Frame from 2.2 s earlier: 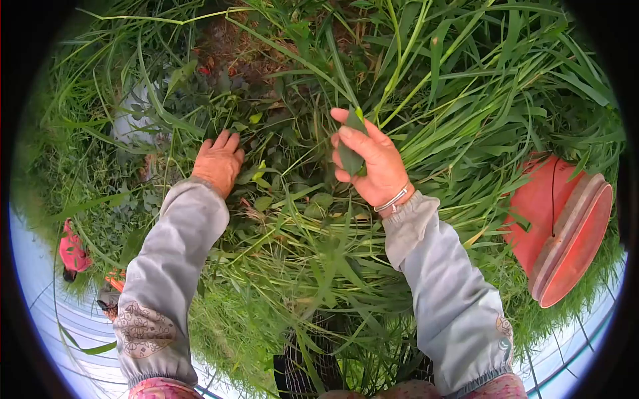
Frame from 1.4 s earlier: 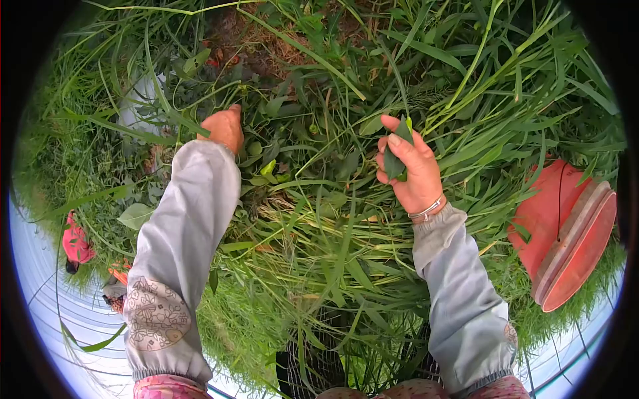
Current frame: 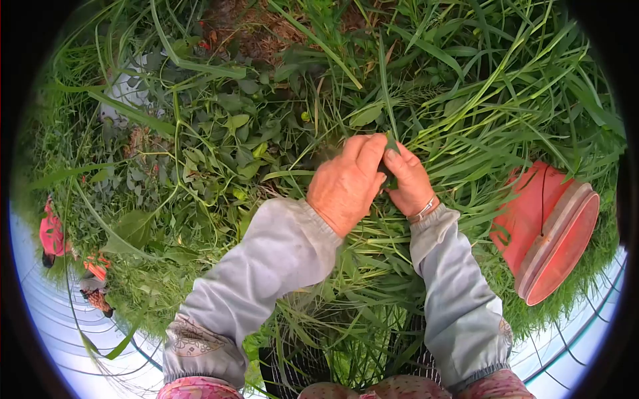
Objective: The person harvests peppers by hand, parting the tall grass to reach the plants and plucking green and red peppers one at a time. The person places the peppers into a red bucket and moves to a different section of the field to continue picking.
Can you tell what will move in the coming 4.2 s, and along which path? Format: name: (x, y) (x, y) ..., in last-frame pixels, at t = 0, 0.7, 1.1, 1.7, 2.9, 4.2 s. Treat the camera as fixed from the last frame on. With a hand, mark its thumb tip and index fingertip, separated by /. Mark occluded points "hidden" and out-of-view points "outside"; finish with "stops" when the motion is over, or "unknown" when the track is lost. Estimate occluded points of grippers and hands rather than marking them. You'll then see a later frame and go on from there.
green peppers with a dark leaf: (390, 155) (365, 145) (358, 137) (372, 158) (375, 168) (377, 164)
left hand: (377, 180)/(381, 138) (350, 169)/(349, 145) (329, 163)/(338, 151) (314, 136)/(316, 139) (297, 140)/(293, 134) (337, 110)/(333, 100)
right hand: (384, 151)/(373, 143) (353, 150)/(348, 138) (353, 152)/(362, 136) (368, 175)/(374, 157) (372, 183)/(376, 161) (372, 177)/(374, 157)

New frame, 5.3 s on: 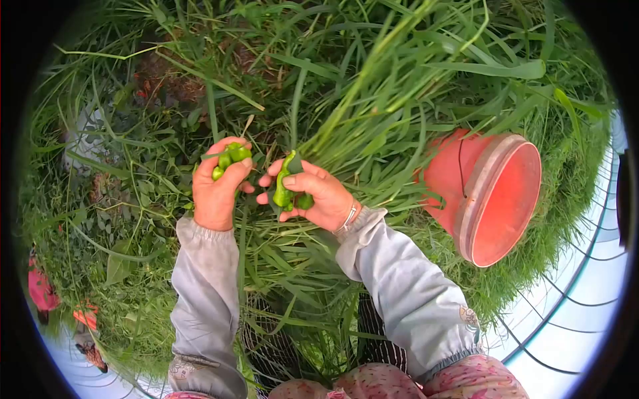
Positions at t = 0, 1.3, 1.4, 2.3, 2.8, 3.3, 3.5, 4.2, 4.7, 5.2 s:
left hand: (248, 164)/(242, 143) (316, 224)/(312, 201) (317, 231)/(311, 209) (238, 223)/(237, 213) (216, 206)/(216, 196) (238, 219)/(239, 204) (245, 228)/(250, 214) (286, 265)/(282, 261) (250, 216)/(246, 212) (268, 214)/(266, 208)
right hand: (287, 179)/(273, 171) (269, 163)/(260, 151) (298, 180)/(291, 167) (304, 189)/(299, 164) (267, 169)/(268, 153) (257, 170)/(264, 162) (257, 188)/(258, 171) (300, 204)/(294, 203) (307, 215)/(297, 212) (305, 217)/(297, 212)

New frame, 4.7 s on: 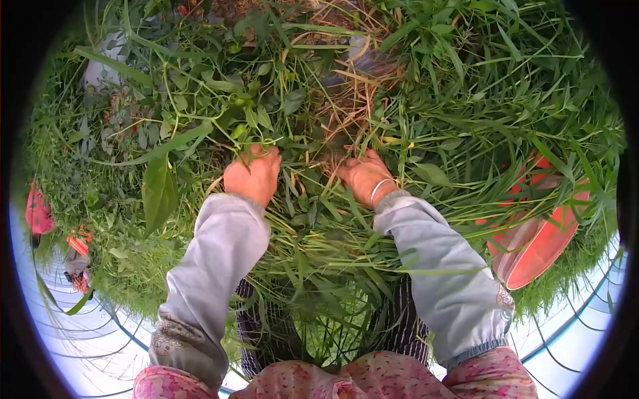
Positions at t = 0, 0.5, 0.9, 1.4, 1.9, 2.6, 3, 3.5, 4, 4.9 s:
small green pepper: hidden hidden (295, 170) (322, 192) (325, 202) (340, 180) (350, 165) (381, 176) (400, 198) (558, 236)
large light green pepper: (238, 100) (238, 100) (238, 100) (238, 100) (238, 100) (238, 100) (238, 100) (238, 100) (245, 39) (309, 58)
pepper plant with green peppers: (220, 110) (220, 110) (220, 110) (220, 110) (220, 110) (222, 112) (245, 113) (249, 112) (258, 89) (272, 85)
left hand: (287, 164)/(283, 159) (301, 169)/(299, 161) (294, 181)/(287, 172) (314, 191)/(317, 183) (299, 150)/(300, 141) (259, 138)/(258, 134) (285, 137)/(279, 121) (292, 126)/(291, 115) (260, 38)/(278, 39) outside
right hand: (352, 181)/(339, 174) (349, 183)/(340, 175) (348, 181)/(340, 175) (325, 175)/(322, 166) (326, 193)/(323, 183) (332, 211)/(323, 189) (343, 177)/(340, 162) (378, 151)/(364, 162) (383, 188)/(384, 180) (539, 219)/(551, 162)

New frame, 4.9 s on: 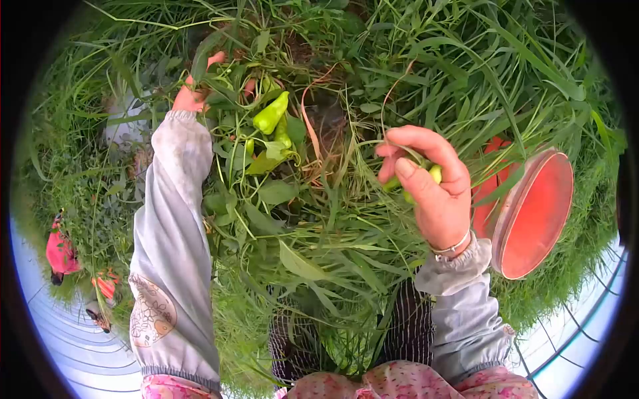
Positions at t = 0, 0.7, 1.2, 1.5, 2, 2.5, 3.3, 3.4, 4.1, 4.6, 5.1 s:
small green pepper: (431, 176) (370, 196) (345, 205) (358, 223) (366, 259) (372, 286) (439, 273) (458, 281) hidden hidden hidden
large light green pepper: (271, 113) (295, 165) (310, 199) (323, 210) (361, 233) (365, 254) (445, 244) (470, 254) hidden hidden hidden
slender green pepper: hidden hidden hidden hidden (321, 240) (265, 286) (337, 298) (392, 316) hidden hidden hidden
pepper plant with green peppers: (250, 135) (259, 161) (277, 186) (272, 189) (272, 189) (272, 189) (272, 189) (272, 189) (272, 189) hidden hidden
left hand: (222, 51)/(235, 47) (232, 94)/(248, 90) (259, 128)/(266, 127) (265, 209)/(250, 174) (317, 251)/(318, 233) (281, 283)/(274, 276) (343, 292)/(347, 254) (395, 313)/(406, 267) (204, 114)/(203, 101) (215, 189)/(207, 162) (254, 201)/(254, 179)
right hand: (396, 167)/(390, 125) (291, 170)/(305, 161) (327, 200)/(333, 185) (340, 214)/(346, 199) (362, 239)/(358, 222) (378, 254)/(364, 244) (466, 241)/(451, 227) (485, 252)/(473, 237) (503, 230)/(499, 216) (174, 163)/(160, 142) (243, 146)/(233, 132)

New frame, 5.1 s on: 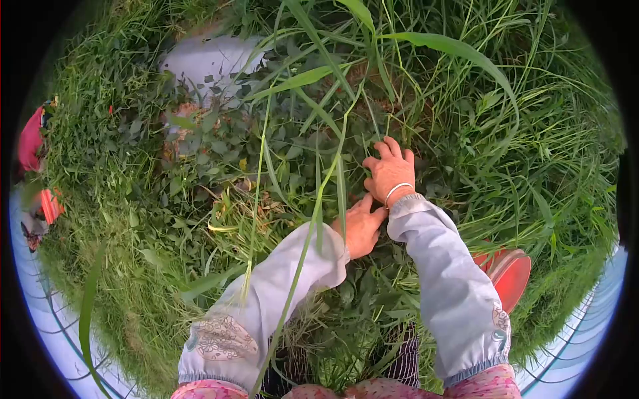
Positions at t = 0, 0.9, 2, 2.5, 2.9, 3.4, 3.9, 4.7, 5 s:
green pepper: hidden hidden hidden (297, 73) (297, 73) (336, 58) hidden hidden hidden
left hand: (377, 228)/(382, 212) (399, 198)/(388, 184) (384, 216)/(377, 187) (408, 216)/(407, 205) (331, 161)/(336, 154) (330, 57)/(323, 60) unknown
right hand: (374, 182)/(369, 166) (424, 186)/(412, 171) (454, 163)/(461, 140) (374, 167)/(392, 131) (394, 168)/(404, 137) (394, 168)/(402, 137) unknown

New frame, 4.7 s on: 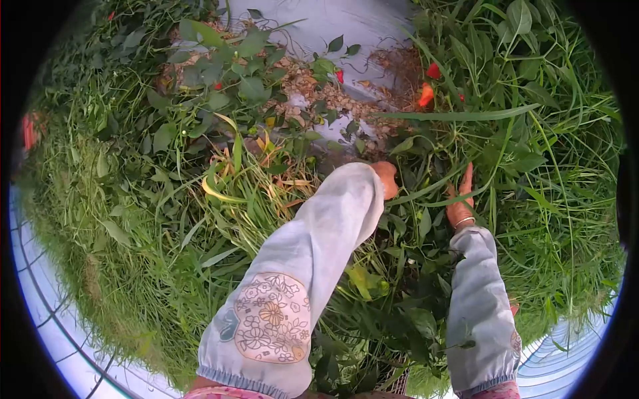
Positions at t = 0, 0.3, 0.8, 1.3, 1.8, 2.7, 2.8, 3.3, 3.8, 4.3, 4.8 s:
slender red pepper: hidden hidden (387, 252) (355, 203) hidden hidden hidden hidden hidden hidden hidden
plump red pepper: (432, 72) (432, 72) (432, 72) (432, 72) (435, 68) (370, 98) (387, 119) (431, 190) (435, 226) (428, 227) (398, 222)
pepper plant with red and orange peppers: (479, 90) (479, 90) (479, 90) (479, 90) (479, 90) (479, 90) (479, 90) (464, 156) (462, 192) (454, 186) (445, 195)
left hand: (387, 189)/(384, 186) (386, 190)/(380, 188) (392, 266)/(393, 260) (357, 211)/(384, 179) (438, 74)/(431, 68) (394, 107)/(393, 102) (411, 96)/(406, 101) (445, 201)/(441, 185) (427, 226)/(436, 217) (418, 229)/(429, 218) (392, 225)/(402, 215)
right hand: (449, 183)/(468, 162) (453, 185)/(470, 157) (447, 183)/(470, 157) (447, 183)/(470, 156) (443, 188)/(468, 159) (439, 188)/(465, 159) (439, 191)/(464, 161) (439, 203)/(456, 178) (471, 194)/(469, 182) (473, 197)/(471, 181) (538, 189)/(529, 183)

